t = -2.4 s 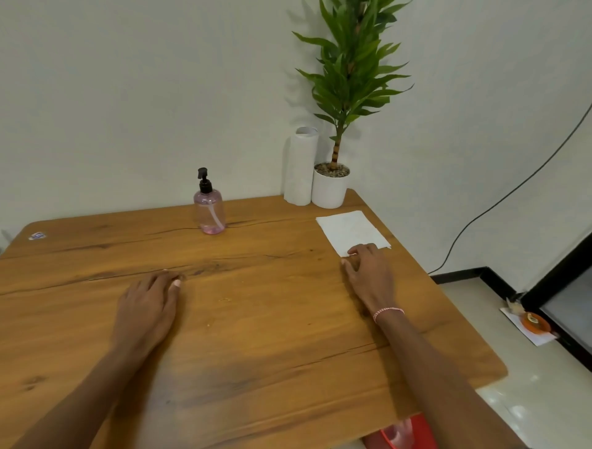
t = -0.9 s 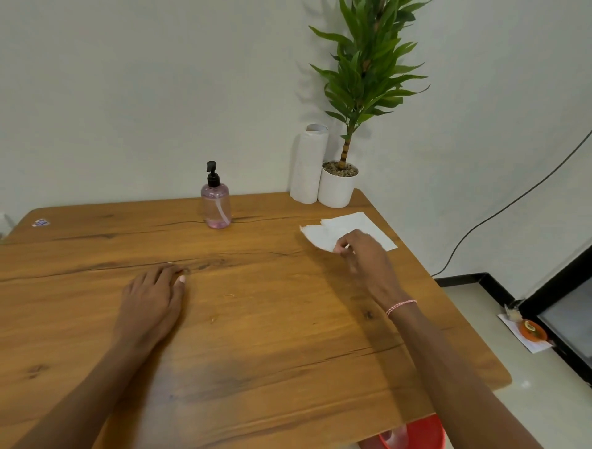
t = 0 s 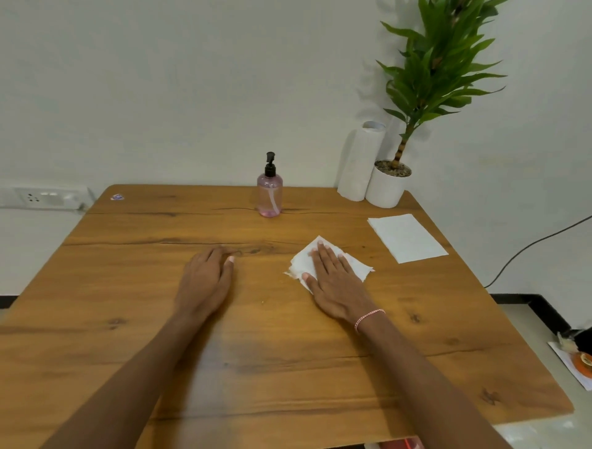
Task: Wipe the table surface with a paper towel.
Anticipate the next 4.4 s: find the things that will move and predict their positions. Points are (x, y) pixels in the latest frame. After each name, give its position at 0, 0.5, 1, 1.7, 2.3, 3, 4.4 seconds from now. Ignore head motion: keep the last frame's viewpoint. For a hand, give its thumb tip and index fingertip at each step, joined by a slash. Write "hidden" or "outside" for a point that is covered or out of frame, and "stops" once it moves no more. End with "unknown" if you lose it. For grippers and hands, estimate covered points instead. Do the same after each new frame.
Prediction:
white paper towel sheet: (327, 264) (295, 262) (267, 281) (249, 283) (302, 308) (233, 309) (322, 306)
left hand: (230, 260)/(231, 256) (216, 272)/(219, 255) (215, 272)/(218, 255) (215, 271)/(217, 254) (208, 270)/(210, 253) (197, 269)/(193, 256) (199, 268)/(194, 252)
right hand: (306, 273)/(314, 246) (281, 272)/(277, 248) (252, 307)/(242, 275) (238, 295)/(241, 262) (290, 323)/(286, 288) (207, 338)/(216, 298) (296, 328)/(312, 292)

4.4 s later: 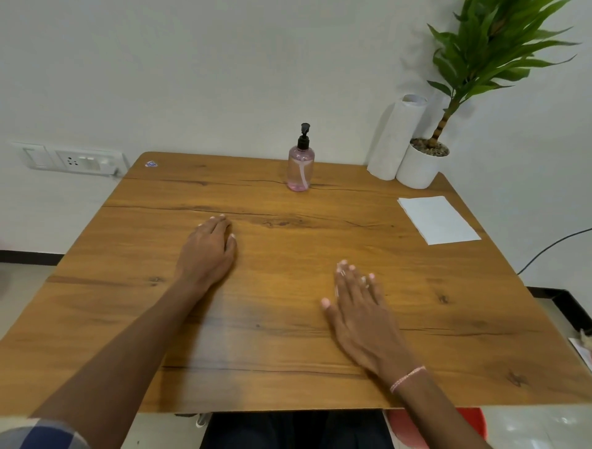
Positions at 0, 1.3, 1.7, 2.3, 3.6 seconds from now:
white paper towel sheet: (352, 280) (379, 264) (350, 220) (288, 312) (340, 342)
left hand: (231, 236)/(226, 221) (228, 237)/(227, 221) (229, 236)/(225, 223) (228, 237)/(226, 222) (238, 265)/(234, 246)
right hand: (325, 298)/(341, 266) (350, 274)/(372, 252) (321, 226)/(344, 215) (283, 360)/(279, 305) (347, 329)/(325, 313)

